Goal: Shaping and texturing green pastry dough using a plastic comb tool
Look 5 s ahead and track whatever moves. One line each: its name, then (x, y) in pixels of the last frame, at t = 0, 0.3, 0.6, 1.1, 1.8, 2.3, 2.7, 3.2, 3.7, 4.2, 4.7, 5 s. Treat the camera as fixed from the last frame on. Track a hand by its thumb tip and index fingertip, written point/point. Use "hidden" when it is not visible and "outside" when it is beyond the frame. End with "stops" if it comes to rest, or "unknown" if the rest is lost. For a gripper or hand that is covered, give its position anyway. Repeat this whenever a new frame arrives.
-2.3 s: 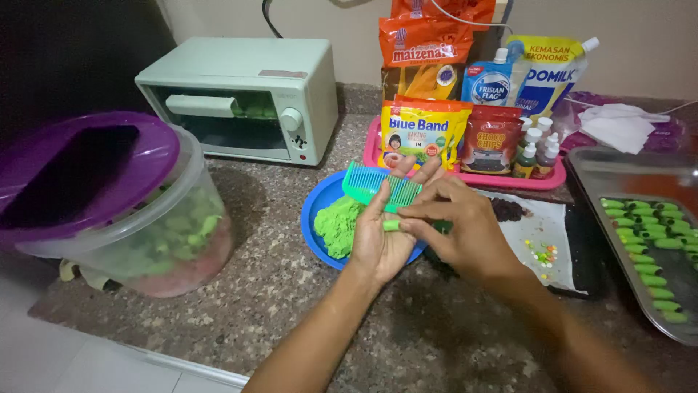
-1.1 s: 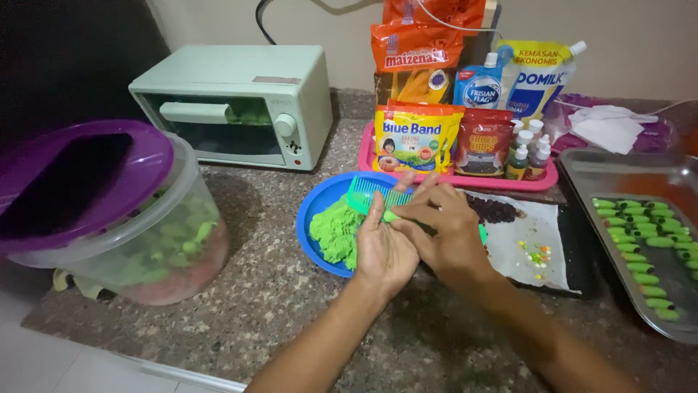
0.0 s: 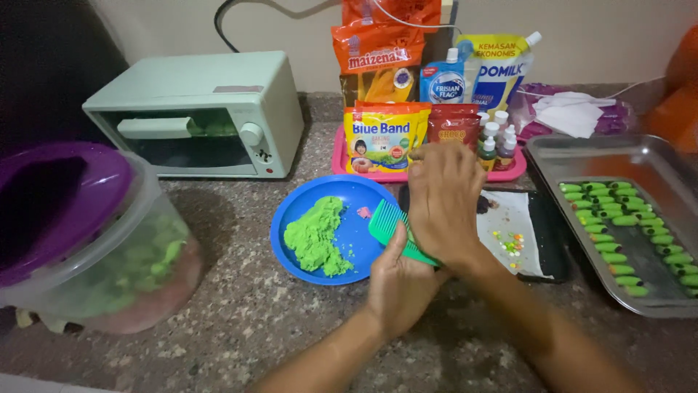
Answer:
green plastic comb: (414, 247) (420, 250) (387, 219) (367, 204) (406, 242) (419, 250) (393, 232) (396, 232) (398, 237) (395, 237) (385, 229) (391, 230)
small green dough roll: hidden hidden (375, 205) (362, 214) (396, 227) (420, 235) (395, 217) (391, 224) (394, 227) (395, 228) (379, 221) (382, 220)
left hand: (402, 221)/(445, 200) (413, 226)/(446, 206) (359, 194)/(385, 176) (346, 193)/(375, 172) (398, 219)/(440, 202) (411, 222)/(445, 205) (382, 196)/(410, 185) (375, 202)/(406, 186) (381, 204)/(414, 189) (380, 209)/(412, 194) (359, 204)/(390, 186) (362, 205)/(391, 187)
right hand: (419, 167)/(415, 158) (418, 165)/(416, 158) (380, 193)/(378, 192) (362, 219)/(360, 211) (406, 175)/(404, 176) (411, 166)/(412, 167) (395, 221)/(397, 210) (401, 232)/(406, 209) (401, 233)/(402, 224) (396, 234)/(398, 222) (407, 237)/(389, 222) (408, 226)/(397, 212)

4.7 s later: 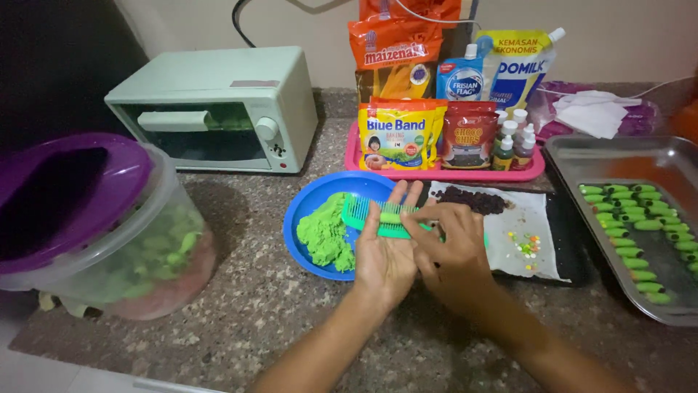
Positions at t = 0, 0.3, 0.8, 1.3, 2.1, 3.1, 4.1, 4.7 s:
green plastic comb: (397, 227) (403, 228) (409, 234) (414, 239) (424, 234) (395, 213) stops
small green dough roll: (392, 218) (395, 218) (404, 225) (414, 230) (409, 223) (377, 208) (374, 208) (371, 206)
left hand: (372, 201)/(404, 184) (375, 202)/(404, 185) (385, 204)/(419, 189) (395, 206)/(427, 197) (395, 204)/(429, 191) (356, 194)/(389, 174) (355, 194)/(386, 173) (351, 193)/(382, 171)
right hand: (420, 236)/(403, 220) (422, 225)/(411, 210) (408, 236)/(413, 217) (408, 231)/(405, 223) (495, 212)/(480, 212) (473, 239)/(472, 234) (467, 243)/(453, 245) (467, 242)/(449, 243)

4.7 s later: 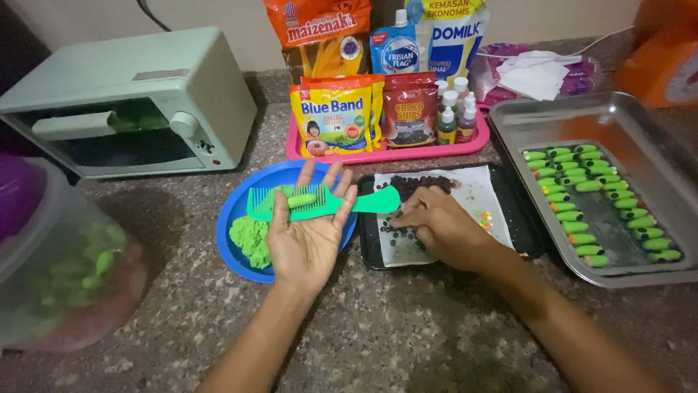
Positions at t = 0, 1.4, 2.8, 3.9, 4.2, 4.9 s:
green plastic comb: (324, 203) (325, 204) (335, 208) (387, 223) (388, 224) (378, 211)
small green dough roll: (302, 200) (303, 200) (315, 204) (385, 210) (384, 212) (362, 204)
dark chocolate chip: hidden hidden (418, 203) hidden hidden (412, 334)
left hand: (276, 188)/(311, 160) (279, 189)/(312, 162) (292, 190)/(326, 165) (369, 203)/(411, 198) (369, 201)/(408, 194) (340, 188)/(373, 171)
right hand: (414, 224)/(396, 227) (410, 225)/(395, 229) (427, 202)/(424, 201) (389, 215)/(388, 214) (390, 214)/(383, 201) (411, 320)/(408, 321)

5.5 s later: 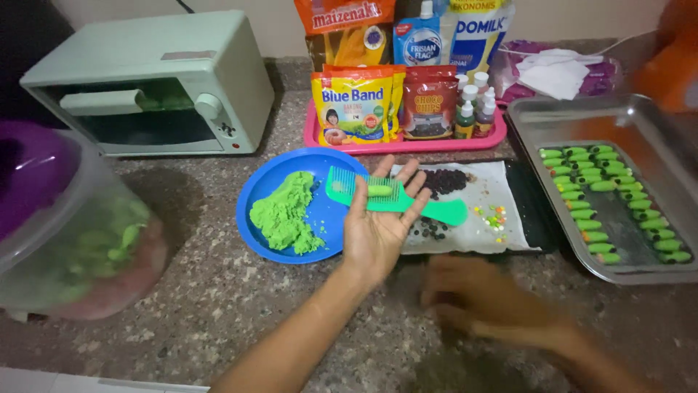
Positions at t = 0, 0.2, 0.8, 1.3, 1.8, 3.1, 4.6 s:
green plastic comb: (395, 199) (396, 201) (389, 206) (393, 208) (394, 211) (355, 176) (376, 187)
small green dough roll: (380, 190) (386, 194) (393, 197) (399, 201) (401, 203) (339, 172) (360, 181)
dark chocolate chip: hidden hidden hidden hidden (392, 205) (329, 175) (351, 184)
left hand: (361, 177)/(392, 159) (365, 177)/(398, 160) (371, 180)/(407, 174) (373, 182)/(415, 169) (376, 183)/(418, 170) (314, 161)/(344, 139) (338, 165)/(374, 149)
right hand: (424, 312)/(433, 317) (398, 214)/(411, 211) (390, 196)/(387, 197) (389, 206)/(385, 191) (393, 206)/(394, 187) (422, 223)/(420, 224) (450, 190)/(442, 192)

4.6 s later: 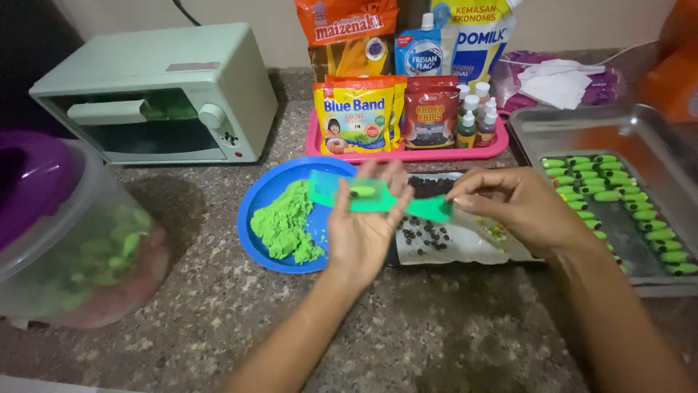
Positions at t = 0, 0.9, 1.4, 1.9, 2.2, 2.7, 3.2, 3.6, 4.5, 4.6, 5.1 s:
green plastic comb: (380, 198) (414, 233) (407, 228) (403, 225) (404, 224) (403, 225) (401, 222) stops
small green dough roll: (363, 191) (416, 223) (414, 222) hidden hidden hidden hidden (408, 215) (412, 213) (413, 212) (425, 193)
dark chocolate chip: (354, 194) (410, 226) hidden hidden hidden hidden hidden (397, 219) (404, 218) (402, 218) (417, 196)
dark chocolate chip: (448, 200) hidden hidden hidden hidden hidden hidden (398, 212) (405, 213) (405, 211) (417, 187)
left hand: (342, 176)/(378, 160) (399, 201)/(442, 208) (395, 201)/(425, 195) (390, 200)/(427, 188) (390, 203)/(426, 187) (392, 203)/(425, 186) (389, 201)/(423, 185) (385, 203)/(421, 185) (380, 194)/(421, 173) (379, 193)/(420, 172) (374, 196)/(403, 188)
right hand: (455, 201)/(446, 203) (416, 215)/(410, 207) (405, 225)/(406, 212) (408, 221)/(403, 209) (410, 221)/(403, 212) (410, 222)/(403, 210) (404, 220)/(400, 213) (403, 222)/(407, 204) (416, 213)/(419, 207) (410, 213)/(415, 203) (425, 198)/(419, 181)

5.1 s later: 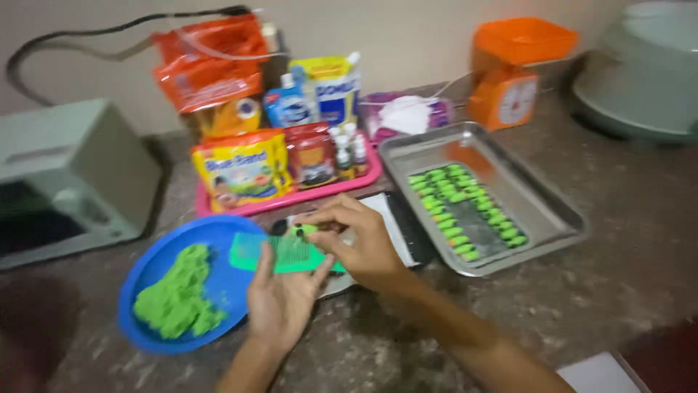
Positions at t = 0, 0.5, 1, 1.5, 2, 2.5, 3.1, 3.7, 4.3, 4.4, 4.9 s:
green plastic comb: (300, 255) (373, 236) (376, 235) (379, 233) (373, 232) (360, 228) (224, 213) (196, 220) (164, 229) (158, 228) (158, 232)
small green dough roll: (305, 230) (466, 186) (480, 205) (478, 205) (478, 204) hidden hidden hidden hidden hidden hidden
pinch of green dough: hidden hidden hidden hidden hidden hidden hidden (254, 283) (249, 294) (251, 294) (236, 277)
left hand: (267, 240)/(296, 226) (341, 214)/(376, 200) (344, 214)/(377, 201) (347, 213)/(380, 197) (344, 212)/(375, 196) (331, 209)/(362, 193) (180, 202)/(209, 178) (148, 210)/(179, 185) (112, 226)/(139, 195) (104, 225)/(134, 193) (105, 228)/(135, 197)
right hand: (307, 234)/(299, 219) (462, 188)/(463, 190) (489, 210)/(480, 201) (486, 207)/(478, 201) (505, 197)/(488, 202) (473, 186)/(489, 200) (310, 257)/(308, 255) (264, 281)/(257, 282) (237, 317)/(242, 293) (245, 304)/(248, 298) (245, 281)/(240, 277)

